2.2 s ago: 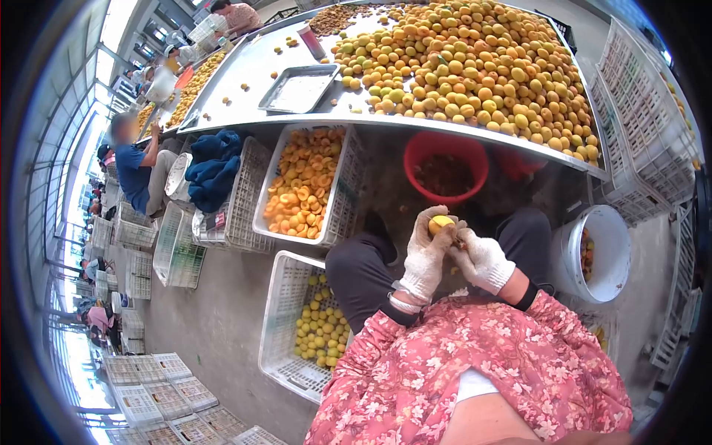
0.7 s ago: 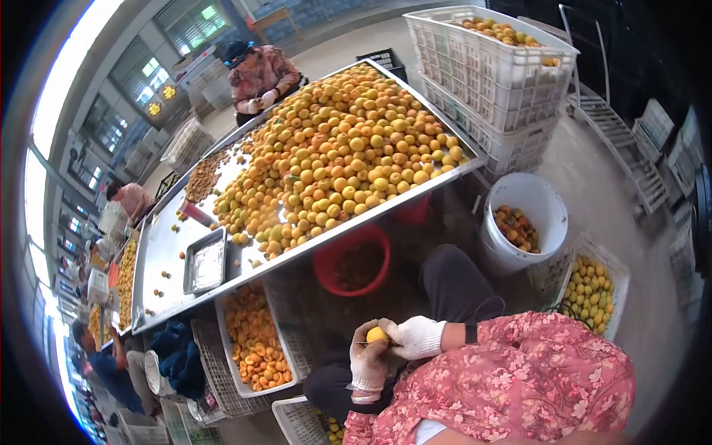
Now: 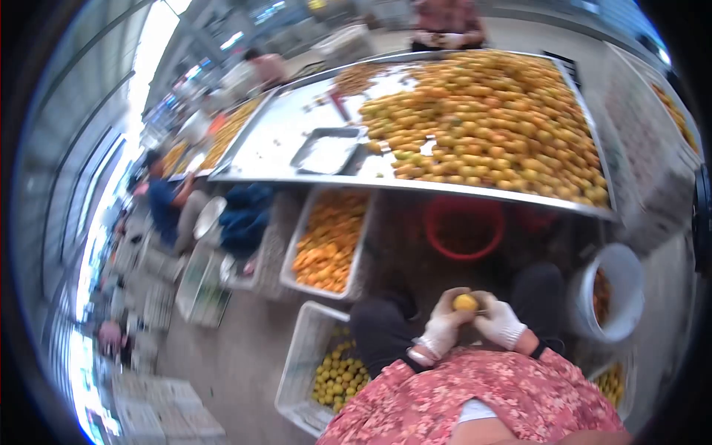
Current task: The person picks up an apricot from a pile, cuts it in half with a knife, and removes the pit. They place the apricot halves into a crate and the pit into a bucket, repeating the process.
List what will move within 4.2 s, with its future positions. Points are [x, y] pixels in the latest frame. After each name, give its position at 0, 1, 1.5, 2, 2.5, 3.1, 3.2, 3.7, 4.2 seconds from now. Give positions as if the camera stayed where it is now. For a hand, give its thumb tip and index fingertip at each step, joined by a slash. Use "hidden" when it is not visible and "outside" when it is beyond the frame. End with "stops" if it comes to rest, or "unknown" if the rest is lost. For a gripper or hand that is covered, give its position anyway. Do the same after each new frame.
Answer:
yellow-orange apricot: [465, 303] [446, 297] [445, 296] [454, 299] [457, 303] [462, 303] [462, 304] [464, 308] [464, 316]
left hand: [468, 313]/[467, 291] [454, 305]/[447, 286] [455, 298]/[448, 288] [459, 302]/[456, 292] [464, 308]/[463, 294] [469, 313]/[469, 296] [470, 313]/[471, 297] [469, 318]/[471, 299] [467, 330]/[472, 306]
right hand: [473, 316]/[474, 295] [465, 310]/[457, 279] [463, 310]/[456, 281] [454, 316]/[456, 303] [461, 319]/[461, 300] [467, 318]/[467, 297] [468, 318]/[468, 297] [464, 324]/[465, 304] [462, 332]/[460, 309]

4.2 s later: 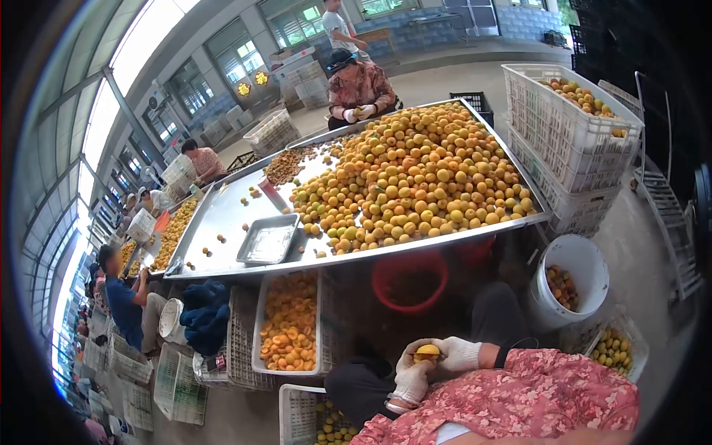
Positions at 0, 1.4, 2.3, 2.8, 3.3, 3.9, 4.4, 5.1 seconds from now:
red-handled curved knife: hidden [444, 325] [438, 325] [444, 300] [442, 307] [435, 319] [447, 311] [443, 312]
yellow-orange apricot: [426, 353] [422, 341] [419, 349] [421, 356] [423, 359] [427, 362] [424, 360] [415, 363]
left hand: [433, 363]/[429, 343] [422, 354]/[413, 335] [413, 345]/[417, 334] [419, 349]/[418, 336] [424, 354]/[420, 339] [440, 358]/[435, 346] [444, 363]/[433, 348] [411, 353]/[417, 350]
right hand: [428, 366]/[421, 349] [432, 321]/[425, 330] [425, 341]/[422, 336] [427, 306]/[422, 302] [418, 315]/[413, 305] [422, 309]/[408, 309] [433, 300]/[425, 310] [435, 289]/[428, 301]

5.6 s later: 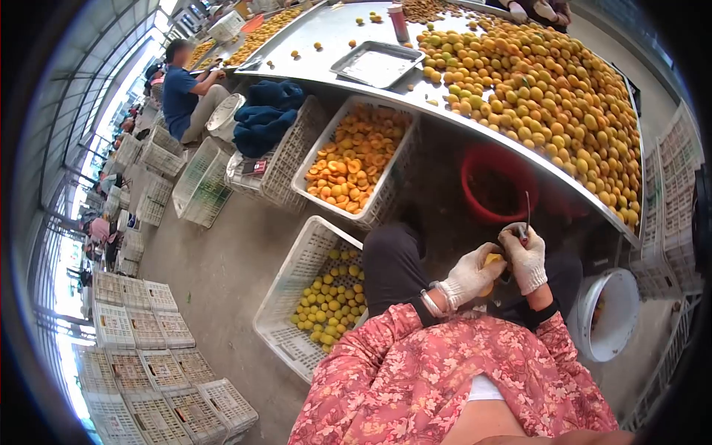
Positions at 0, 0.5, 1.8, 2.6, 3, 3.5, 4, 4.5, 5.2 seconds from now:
red-handled curved knife: [525, 228] [527, 228] [523, 241] [588, 228] [564, 211] [518, 158] [516, 127] [498, 146] [501, 152]
yellow-orange apricot: [491, 268] [373, 134] hidden hidden hidden hidden hidden hidden hidden
yellow-orange apricot: hidden hidden hidden [567, 164] [539, 185] [504, 150] [483, 138] [484, 148] [490, 152]
left hand: [499, 261]/[499, 251] [364, 138]/[379, 138] [565, 156]/[568, 155] [565, 160]/[569, 160] [538, 176]/[545, 180] [507, 149]/[511, 144] [472, 130]/[489, 133] [472, 138]/[488, 142] [483, 144]/[492, 143]
right hand: [504, 235]/[504, 231] [508, 234]/[511, 234] [519, 248]/[517, 251] [582, 224]/[573, 228] [556, 215]/[553, 220] [507, 163]/[510, 165] [517, 126]/[505, 134] [491, 154]/[491, 153] [493, 160]/[499, 151]

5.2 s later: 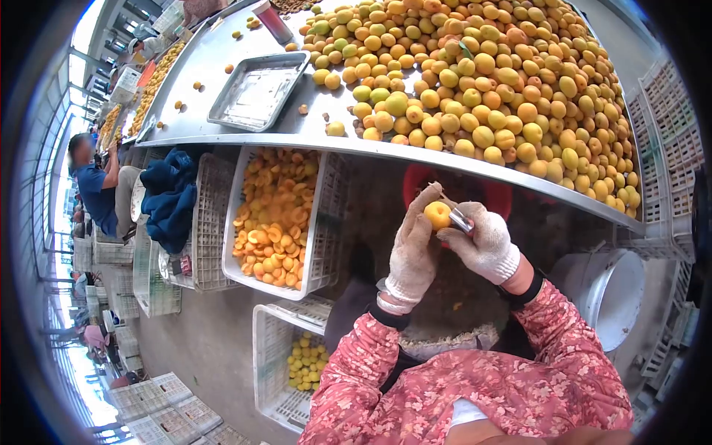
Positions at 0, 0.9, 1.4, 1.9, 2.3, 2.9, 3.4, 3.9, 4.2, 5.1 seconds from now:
red-handled curved knife: [456, 212] [441, 218] [438, 232] [441, 236] [442, 229] [441, 227] [445, 226] [441, 230] [429, 225] [448, 231]
yellow-orange apricot: [437, 216] [427, 237] [416, 217] [425, 220] [433, 217] [427, 213] [430, 212] [425, 213] [419, 214] [446, 222]
left hand: [422, 215]/[436, 191] [428, 233]/[429, 219] [399, 221]/[415, 196] [421, 226]/[426, 197] [417, 218]/[436, 199] [401, 210]/[432, 195] [413, 213]/[437, 196] [398, 207]/[440, 202] [417, 218]/[432, 206] [453, 226]/[449, 200]
right hand: [444, 233]/[452, 213] [443, 230]/[443, 249] [435, 253]/[436, 241] [431, 254]/[436, 244] [434, 249]/[437, 233] [438, 248]/[438, 236] [441, 244]/[443, 236] [436, 247]/[436, 221] [430, 250]/[428, 238] [446, 248]/[453, 237]

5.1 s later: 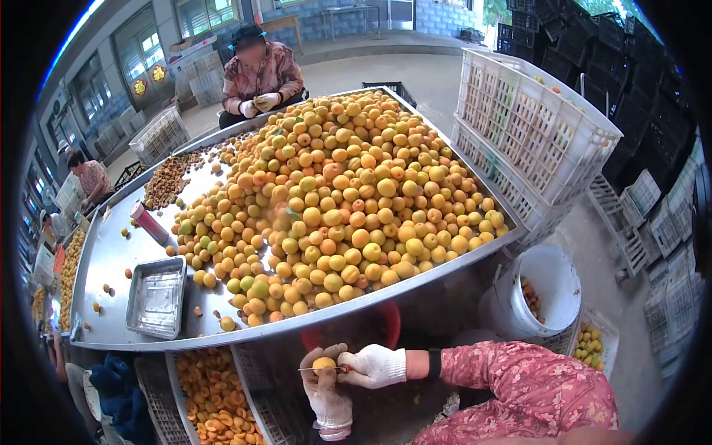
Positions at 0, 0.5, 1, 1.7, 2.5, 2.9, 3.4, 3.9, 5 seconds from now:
red-handled curved knife: [337, 368] [344, 366] [350, 365] [343, 362] [336, 335] [348, 321] [352, 327] [349, 316] [359, 325]
yellow-orange apricot: [324, 367] [331, 359] [337, 364] [331, 361] [329, 362] [334, 372] [343, 371] [352, 372] [348, 375]
left hand: [328, 369]/[319, 351] [339, 362]/[327, 345] [346, 369]/[331, 350] [335, 371]/[327, 352] [340, 367]/[321, 349] [336, 370]/[325, 357] [351, 370]/[340, 358] [356, 371]/[345, 360] [348, 370]/[348, 361]
right hand: [342, 380]/[345, 369] [347, 372]/[331, 339] [352, 377]/[334, 353] [346, 375]/[327, 357] [334, 354]/[333, 352] [327, 324]/[323, 322] [328, 336]/[324, 323] [331, 317]/[327, 314] [341, 309]/[342, 316]

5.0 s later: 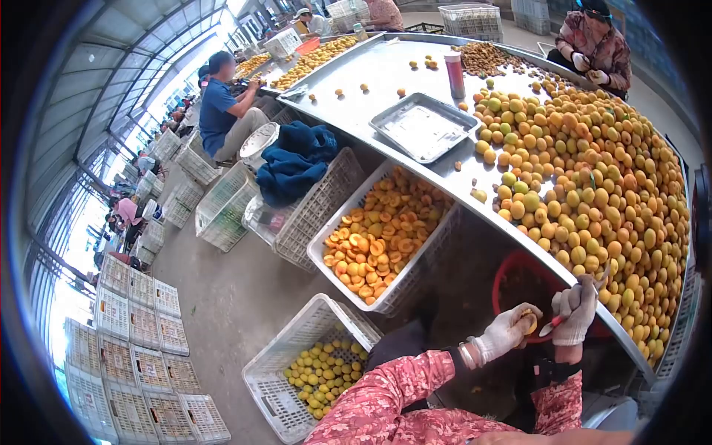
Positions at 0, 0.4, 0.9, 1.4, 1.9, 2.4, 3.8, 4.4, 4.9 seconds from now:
red-handled curved knife: [581, 300] [550, 298] [579, 289] [637, 310] [632, 305] [605, 299] [539, 295] [528, 300] [531, 308]
yellow-orange apricot: [527, 323] [525, 327] [462, 265] hidden hidden hidden hidden hidden hidden
yellow apricot: hidden hidden hidden hidden hidden [568, 281] [521, 298] [518, 282] [523, 286]
left hand: [533, 320]/[540, 314] [539, 328]/[543, 313] [457, 242]/[466, 247] [569, 258]/[570, 247] [594, 269]/[596, 258] [568, 271]/[574, 272] [520, 297]/[524, 282] [511, 281]/[521, 268] [524, 292]/[526, 275]
right hand: [585, 278]/[581, 282] [539, 308]/[546, 299] [564, 293]/[563, 294] [638, 298]/[632, 297] [630, 297]/[623, 296] [606, 300]/[593, 290] [538, 301]/[528, 309] [522, 316]/[526, 312] [522, 316]/[524, 311]

